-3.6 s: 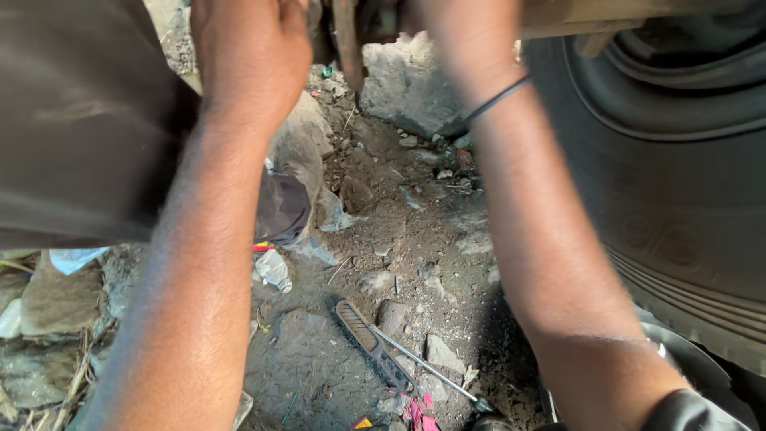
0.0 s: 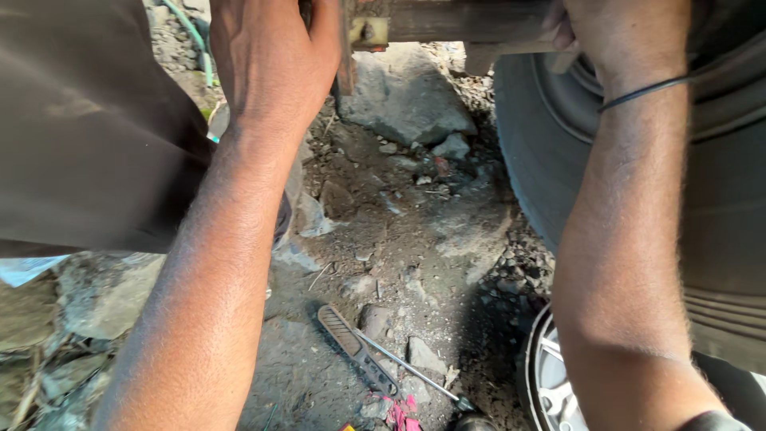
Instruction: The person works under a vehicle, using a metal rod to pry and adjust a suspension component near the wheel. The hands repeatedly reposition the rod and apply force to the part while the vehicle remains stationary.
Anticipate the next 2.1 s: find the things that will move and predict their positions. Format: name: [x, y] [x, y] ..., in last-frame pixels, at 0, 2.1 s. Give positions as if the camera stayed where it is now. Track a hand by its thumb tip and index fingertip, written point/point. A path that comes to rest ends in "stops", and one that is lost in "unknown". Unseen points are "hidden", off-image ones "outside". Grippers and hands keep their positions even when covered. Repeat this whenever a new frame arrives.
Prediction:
right hand: outside/[553, 0] outside

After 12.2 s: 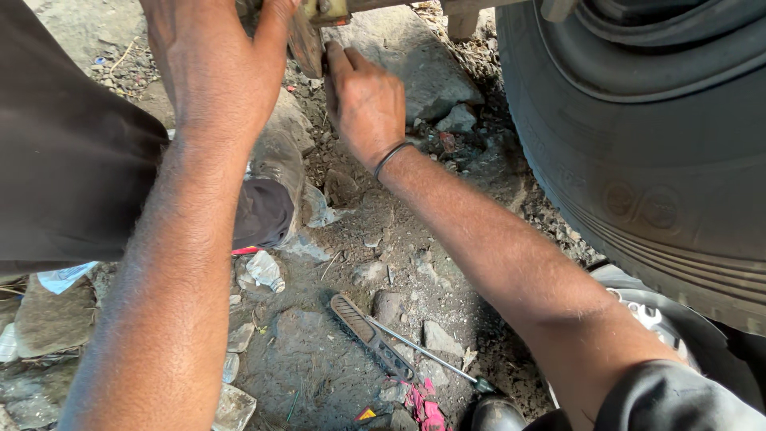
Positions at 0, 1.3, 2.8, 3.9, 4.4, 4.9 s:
short thin metal rod: [327, 40] outside outside outside outside outside
left hand: [285, 5]/outside [283, 23]/outside [286, 28]/outside stops
right hand: [340, 78]/[338, 50] outside [355, 13]/[348, 10] [349, 39]/[331, 4] outside outside

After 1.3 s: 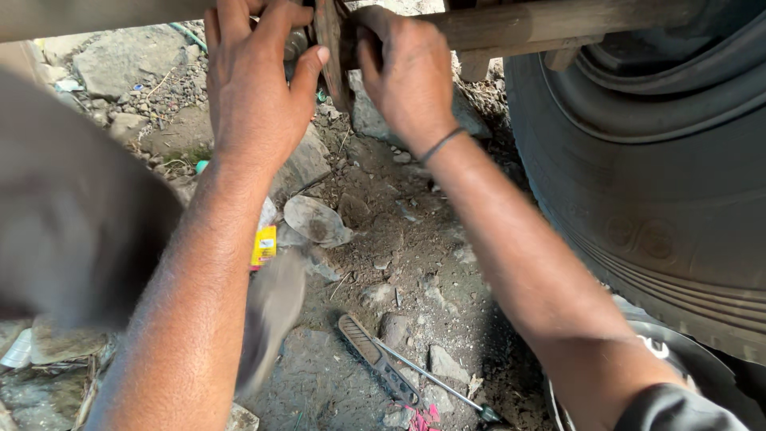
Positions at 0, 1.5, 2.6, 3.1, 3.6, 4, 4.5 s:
short thin metal rod: [345, 10] [349, 36] [349, 36] [356, 19] outside [342, 6] [347, 8]
left hand: [323, 58]/[304, 20] [324, 63]/[301, 34] [320, 64]/[298, 33] [321, 64]/[301, 37] [321, 64]/[299, 36] [322, 64]/[301, 42] [323, 65]/[304, 33]
right hand: [356, 33]/[348, 24] [388, 53]/[382, 49] [380, 73]/[367, 44] [382, 32]/[372, 22] [374, 16]/outside [359, 15]/outside [354, 38]/[361, 32]

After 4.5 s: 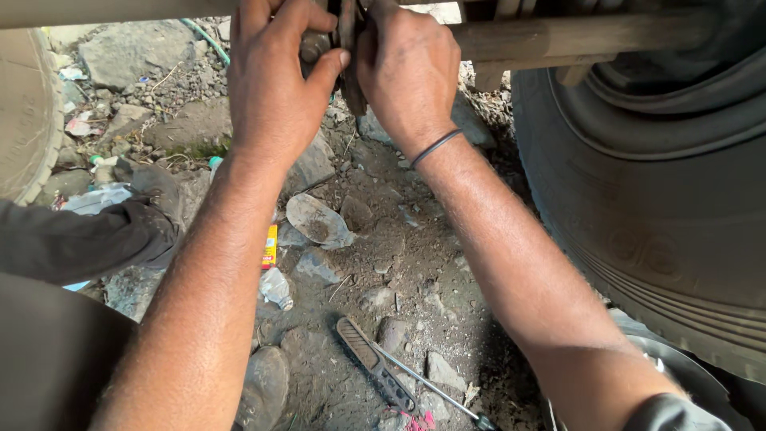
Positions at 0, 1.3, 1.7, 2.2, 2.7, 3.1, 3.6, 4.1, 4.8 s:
short thin metal rod: [363, 7] hidden hidden hidden hidden [365, 25] [362, 14] [367, 17] [377, 9]
right hand: [368, 36]/[376, 30] [380, 4]/outside outside outside [413, 19]/[401, 8] [403, 50]/[380, 32] [405, 43]/[386, 25] [392, 34]/[380, 18] [398, 22]/[384, 6]

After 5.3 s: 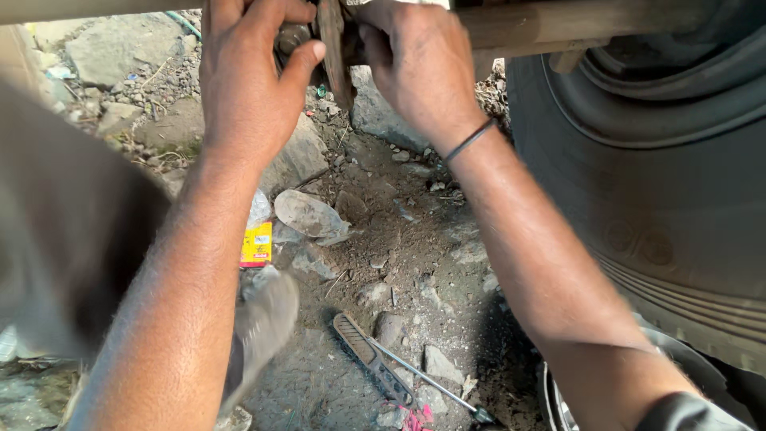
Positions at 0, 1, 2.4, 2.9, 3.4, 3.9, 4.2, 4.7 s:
short thin metal rod: [349, 11] hidden [351, 45] [349, 59] [348, 70] [342, 35] [352, 29] [354, 27]
left hand: [319, 55]/[301, 23] [283, 43]/[293, 19] [292, 42]/[290, 13] [286, 42]/[284, 11] [284, 40]/[288, 11] [282, 42]/[293, 23] stops
right hand: [367, 26]/[360, 16] [380, 43]/[381, 30] [363, 83]/[369, 76] [369, 92]/[371, 98] [356, 91]/[356, 87] [360, 68]/[366, 68] [373, 45]/[370, 49] [383, 48]/[378, 40]

